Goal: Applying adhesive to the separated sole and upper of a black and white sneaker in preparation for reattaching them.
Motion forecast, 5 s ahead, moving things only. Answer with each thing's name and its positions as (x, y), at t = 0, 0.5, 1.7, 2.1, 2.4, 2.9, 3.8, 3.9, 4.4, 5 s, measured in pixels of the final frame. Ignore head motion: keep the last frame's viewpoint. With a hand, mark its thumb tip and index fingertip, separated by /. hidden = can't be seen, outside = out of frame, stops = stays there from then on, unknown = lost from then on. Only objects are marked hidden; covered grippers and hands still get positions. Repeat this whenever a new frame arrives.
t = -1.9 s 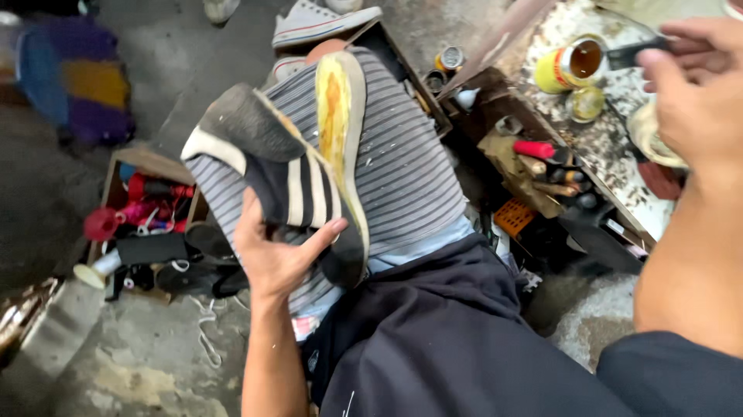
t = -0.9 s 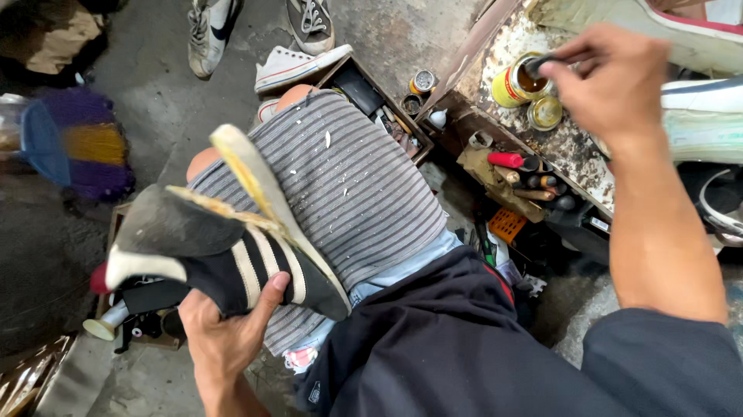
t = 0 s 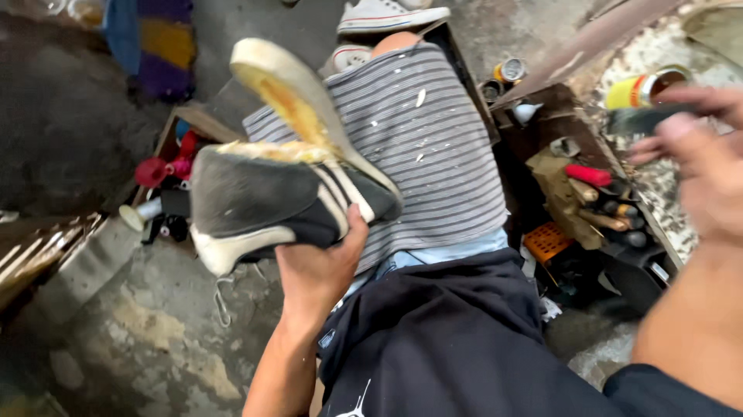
black and white striped sneaker with loose sole: (296, 185) (329, 164) (343, 165) (337, 168) (336, 166) (345, 165) (353, 168) (359, 169) (332, 165) (355, 164)
flat black glue applicator: (650, 117) (405, 177) (405, 167) (421, 185) (427, 196) (419, 183) (417, 174) (421, 181) (641, 100) (696, 84)
left hand: (352, 204)/(344, 201) (376, 208)/(363, 246) (388, 213)/(380, 207) (380, 211)/(378, 201) (385, 209)/(375, 199) (392, 210)/(378, 197) (407, 215)/(382, 193) (409, 218)/(382, 193) (357, 200)/(347, 174) (373, 211)/(355, 182)
right hand: (666, 121)/(666, 94) (399, 182)/(400, 169) (403, 170)/(405, 158) (412, 185)/(413, 176) (424, 198)/(422, 187) (409, 180)/(412, 173) (416, 181)/(417, 166) (413, 187)/(416, 179) (639, 102)/(657, 76) (700, 81)/(714, 73)

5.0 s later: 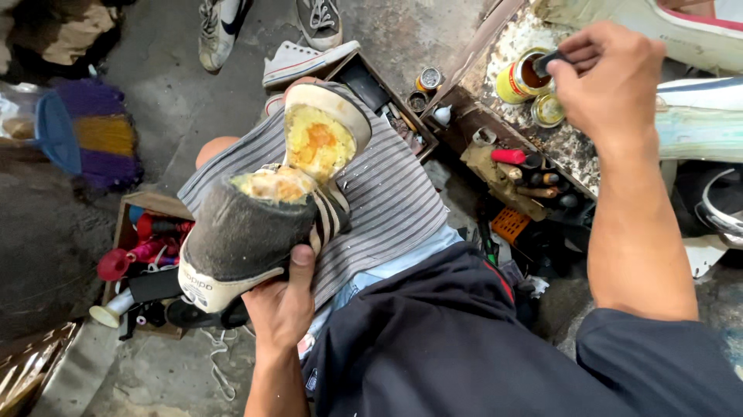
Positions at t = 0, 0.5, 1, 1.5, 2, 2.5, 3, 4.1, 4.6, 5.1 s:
black and white striped sneaker with loose sole: (276, 208) (281, 204) (262, 199) (276, 194) (276, 195) (278, 195) (279, 200) (279, 205) (283, 204) (243, 182)
flat black glue applicator: (550, 61) (562, 59) (553, 91) (355, 184) (327, 201) (325, 208) (311, 222) (349, 190) (356, 199) (575, 63)
left hand: (304, 246)/(284, 224) (298, 256)/(264, 223) (263, 256)/(245, 225) (266, 255)/(274, 222) (271, 258)/(281, 228) (279, 260)/(290, 234) (282, 259)/(296, 235) (288, 259)/(301, 235) (279, 275)/(260, 237) (240, 259)/(182, 219)
right hand: (552, 58)/(559, 49) (561, 53)/(567, 43) (563, 76)/(579, 71) (352, 191)/(354, 177) (329, 203)/(323, 200) (332, 206)/(325, 208) (328, 221)/(319, 230) (350, 186)/(363, 180) (363, 204)/(364, 201) (586, 68)/(600, 48)

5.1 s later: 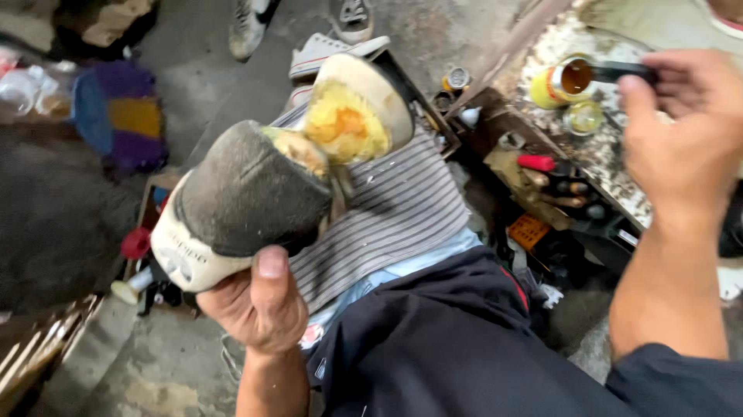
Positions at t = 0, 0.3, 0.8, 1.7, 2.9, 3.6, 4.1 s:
black and white striped sneaker with loose sole: (279, 174) (336, 163) (338, 178) (329, 168) (325, 174) (325, 176) (283, 149)
flat black glue applicator: (619, 73) (594, 79) (594, 71) (404, 186) (381, 191) (381, 194) (653, 23)
left hand: (271, 249)/(219, 207) (308, 213)/(287, 176) (279, 231)/(268, 185) (272, 209)/(275, 175) (275, 223)/(277, 179) (274, 221)/(279, 179) (229, 205)/(204, 155)
right hand: (629, 78)/(647, 59) (595, 78)/(606, 68) (594, 70)/(604, 58) (406, 184)/(397, 177) (373, 199)/(368, 184) (376, 201)/(374, 186) (670, 66)/(649, 62)

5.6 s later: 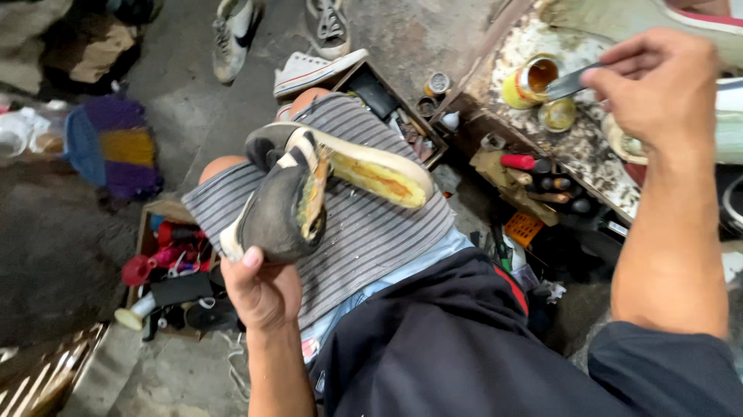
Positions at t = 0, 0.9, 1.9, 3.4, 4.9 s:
black and white striped sneaker with loose sole: (300, 185) (299, 192) (296, 191) (296, 177) (308, 171)
flat black glue applicator: (571, 83) (334, 179) (327, 183) (606, 76) (593, 63)
left hand: (257, 252)/(253, 210) (287, 242)/(268, 232) (281, 240)/(267, 230) (250, 221)/(244, 190) (247, 221)/(251, 185)
right hand: (580, 75)/(598, 65) (332, 185)/(327, 176) (331, 190)/(327, 186) (619, 75)/(613, 51) (597, 54)/(610, 51)

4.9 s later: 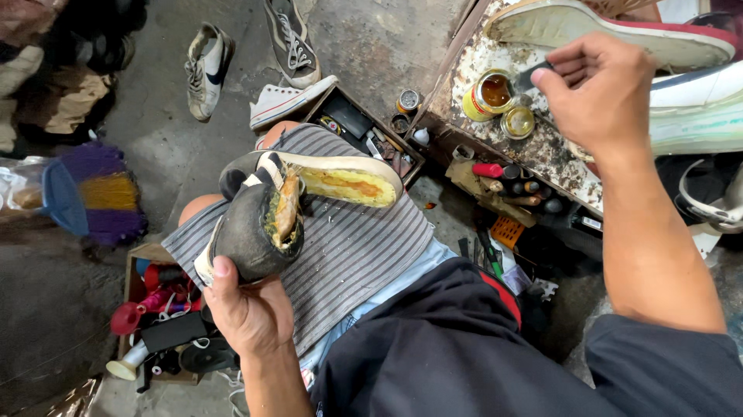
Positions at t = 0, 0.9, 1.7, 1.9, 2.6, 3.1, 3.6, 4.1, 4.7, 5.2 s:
black and white striped sneaker with loose sole: (276, 206) (263, 209) (261, 212) (257, 212) (262, 218) (281, 234) (278, 236) (310, 249) (304, 253) (282, 248)
flat black glue applicator: (534, 76) (300, 237) (302, 221) (301, 230) (302, 218) (298, 227) (304, 225) (436, 127) (342, 195) (359, 193)
left hand: (218, 264)/(222, 227) (230, 251)/(225, 226) (230, 256)/(225, 229) (222, 253)/(220, 226) (237, 260)/(230, 231) (283, 288)/(265, 287) (281, 293)/(265, 294) (353, 329)/(316, 328) (328, 290)/(311, 274) (301, 308)/(279, 292)
right hand: (536, 68)/(547, 65) (308, 239)/(303, 230) (304, 221)/(295, 213) (305, 236)/(297, 228) (304, 222)/(299, 209) (305, 240)/(301, 231) (309, 221)/(301, 214) (435, 126)/(442, 114) (338, 219)/(333, 193) (342, 221)/(352, 185)

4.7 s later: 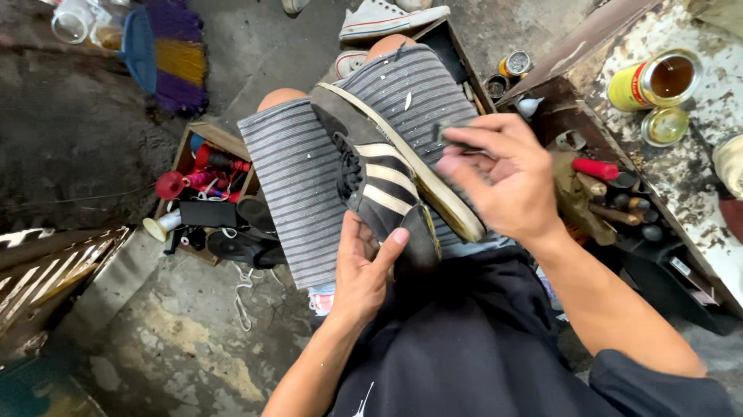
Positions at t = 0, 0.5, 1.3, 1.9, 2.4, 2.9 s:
black and white striped sneaker with loose sole: (389, 185) (369, 172) (379, 174) stops
flat black glue applicator: (460, 138) (468, 142) (727, 72) (685, 75) (681, 74) (703, 95)
left hand: (402, 232)/(385, 209) (373, 240)/(353, 215) (383, 228)/(368, 191) stops
right hand: (443, 162)/(450, 131) (439, 166)/(463, 131) outside (687, 73)/(693, 67) (677, 73)/(682, 72) (714, 80)/outside

